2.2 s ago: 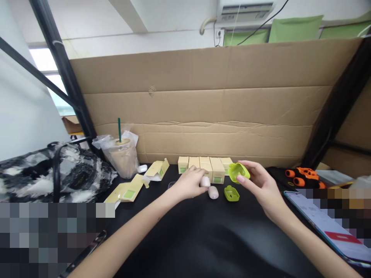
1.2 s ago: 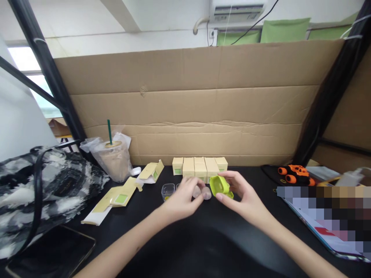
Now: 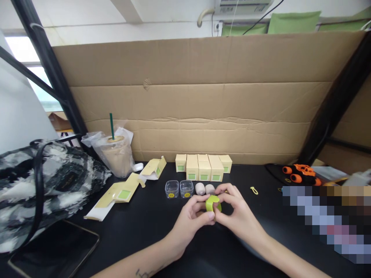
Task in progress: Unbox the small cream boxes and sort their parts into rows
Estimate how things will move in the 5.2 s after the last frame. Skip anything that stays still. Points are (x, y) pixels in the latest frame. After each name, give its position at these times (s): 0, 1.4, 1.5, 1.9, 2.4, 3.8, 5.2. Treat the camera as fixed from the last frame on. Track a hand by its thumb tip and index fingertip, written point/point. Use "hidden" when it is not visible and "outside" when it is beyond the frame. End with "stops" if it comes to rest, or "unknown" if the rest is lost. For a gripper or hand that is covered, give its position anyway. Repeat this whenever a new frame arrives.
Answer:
green plastic lid: (213, 204) (214, 211) (214, 210) (236, 181) (240, 191) (231, 191) (231, 191)
small cream box: (216, 169) (216, 169) (216, 169) (216, 169) (216, 169) (210, 212) (215, 221)
left hand: (217, 214)/(212, 200) (213, 209)/(213, 204) (213, 210)/(213, 204) (212, 209)/(209, 203) (212, 213)/(208, 203) (211, 228)/(212, 195) (204, 222)/(214, 211)
right hand: (214, 208)/(215, 211) (249, 189)/(243, 187) (237, 200)/(228, 189) (239, 191)/(230, 177) (237, 201)/(230, 185) (218, 222)/(210, 200) (216, 215)/(213, 215)

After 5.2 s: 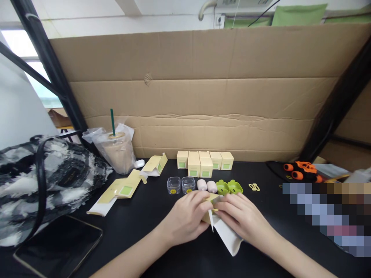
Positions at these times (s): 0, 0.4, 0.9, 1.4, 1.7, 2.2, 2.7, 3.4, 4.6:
small cream box: (217, 216) (211, 211) (191, 177) (203, 191) (206, 196) (204, 204) (210, 210) (123, 179) (103, 192)
green plastic lid: hidden (219, 206) (225, 205) (220, 215) (220, 215) (220, 215) (220, 215) (220, 215) (219, 212)
clear plastic cup with yellow sticker: hidden (209, 204) (225, 216) (220, 224) stops
yellow loop strap: hidden (227, 209) (229, 199) hidden hidden hidden hidden (221, 207) (221, 206)
left hand: (206, 218)/(217, 207) (201, 207)/(208, 203) (191, 179)/(182, 165) (203, 190)/(195, 183) (205, 192)/(196, 192) (205, 189)/(195, 188) (203, 196)/(193, 175) (115, 187)/(122, 180) (206, 227)/(204, 192)
right hand: (219, 211)/(215, 211) (228, 214)/(223, 211) (231, 199)/(230, 204) (225, 211)/(213, 205) (227, 213)/(217, 210) (229, 225)/(211, 223) (232, 227)/(225, 231) (230, 206)/(222, 193) (221, 207)/(220, 210)

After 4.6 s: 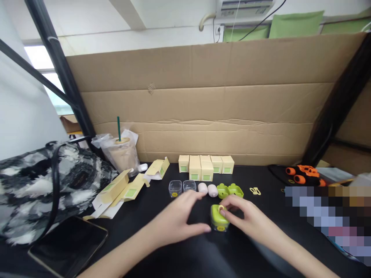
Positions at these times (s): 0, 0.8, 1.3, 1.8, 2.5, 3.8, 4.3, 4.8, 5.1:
green plastic lid: (219, 214) (216, 217) (228, 194) (224, 202) (221, 203) (211, 217) (212, 219) (223, 198) (228, 192)
clear plastic cup with yellow sticker: (220, 225) (210, 221) (192, 191) (160, 187) stops
white earbud case: hidden hidden (220, 198) (215, 207) (215, 209) (204, 221) (202, 218) (199, 208) (204, 207)
yellow loop strap: (221, 208) (220, 212) (239, 189) (233, 196) (230, 197) hidden hidden hidden hidden
left hand: (206, 228)/(205, 195) (225, 242)/(216, 202) (196, 201)/(195, 181) (162, 195)/(166, 181) (189, 181)/(191, 188) (218, 233)/(213, 201) (215, 232)/(218, 201) (209, 220)/(203, 203) (207, 215)/(208, 200)
right hand: (221, 210)/(220, 213) (220, 212)/(217, 214) (238, 191)/(235, 191) (232, 198)/(230, 200) (229, 199)/(227, 202) (223, 235)/(208, 213) (218, 232)/(205, 212) (222, 206)/(224, 191) (227, 197)/(230, 185)

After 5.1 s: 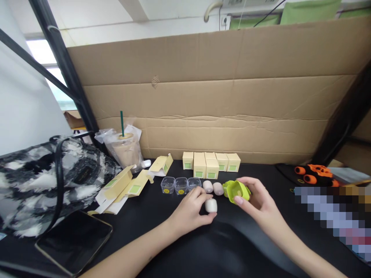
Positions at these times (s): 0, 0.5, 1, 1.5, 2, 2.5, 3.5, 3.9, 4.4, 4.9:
green plastic lid: (237, 192) (235, 197) (233, 200) (218, 208) (215, 211) (217, 218) (246, 191) (238, 205) (235, 204) (235, 204)
white earbud case: (211, 205) (211, 202) (210, 199) (214, 197) stops
yellow loop strap: hidden hidden (245, 196) (233, 203) (221, 209) (224, 219) (212, 204) (218, 214) (221, 218) (269, 176)
left hand: (213, 214)/(214, 198) (212, 207)/(216, 198) (214, 208)/(216, 196) (222, 213)/(220, 208) (222, 215)/(217, 211) (221, 225)/(218, 219) (216, 208)/(208, 209) (222, 215)/(212, 216) (226, 221)/(216, 220) (222, 225)/(221, 213)
right hand: (235, 196)/(238, 183) (232, 201)/(235, 187) (228, 207)/(231, 191) (226, 206)/(221, 199) (222, 212)/(224, 212) (221, 217)/(222, 220) (250, 199)/(253, 196) (246, 211)/(247, 214) (233, 227)/(225, 210) (263, 178)/(262, 178)

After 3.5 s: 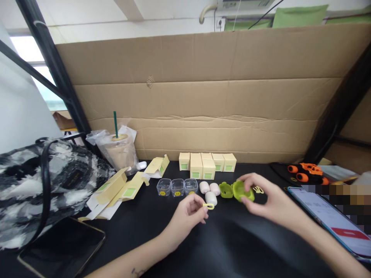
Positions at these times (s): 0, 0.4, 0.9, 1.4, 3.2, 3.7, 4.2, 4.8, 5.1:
green plastic lid: (243, 192) (235, 206) (231, 205) stops
yellow loop strap: (209, 206) (215, 216) (218, 219) (264, 176) (267, 192) stops
small cream box: (209, 170) (209, 170) (209, 170) (209, 170) (209, 170) (209, 169) (210, 170) (213, 203) (210, 209)
left hand: (213, 209)/(205, 211) (219, 217)/(209, 218) (223, 223)/(213, 222) (219, 227)/(218, 215) unknown
right hand: (246, 199)/(249, 196) (243, 212)/(244, 215) (230, 229)/(222, 212) (259, 178)/(258, 178) (209, 174)/(207, 166) (211, 176)/(208, 163) (212, 175)/(210, 162) (216, 212)/(214, 191) (217, 217)/(212, 197)

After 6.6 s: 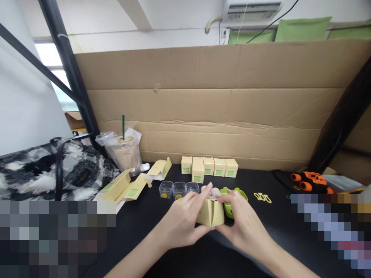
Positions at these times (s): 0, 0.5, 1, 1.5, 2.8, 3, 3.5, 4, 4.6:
small cream box: (211, 213) (210, 209) (210, 219) (215, 224) (206, 196) (204, 197) (205, 194) (204, 194) (205, 207)
clear case with green lid: hidden hidden (206, 203) (212, 208) (219, 232) (219, 232) (219, 232) (219, 232) hidden
left hand: (213, 226)/(212, 185) (203, 215)/(207, 190) (205, 216)/(210, 202) (208, 221)/(215, 212) (203, 195)/(198, 187) (205, 199)/(198, 188) (205, 198)/(197, 189) (202, 194)/(196, 188) (203, 193)/(195, 190)
right hand: (218, 218)/(217, 204) (224, 231)/(221, 226) (221, 225)/(211, 221) (222, 214)/(218, 214) (228, 219)/(212, 214) (229, 222)/(214, 217) (228, 228)/(213, 222) (226, 223)/(217, 224) (223, 238)/(208, 230)

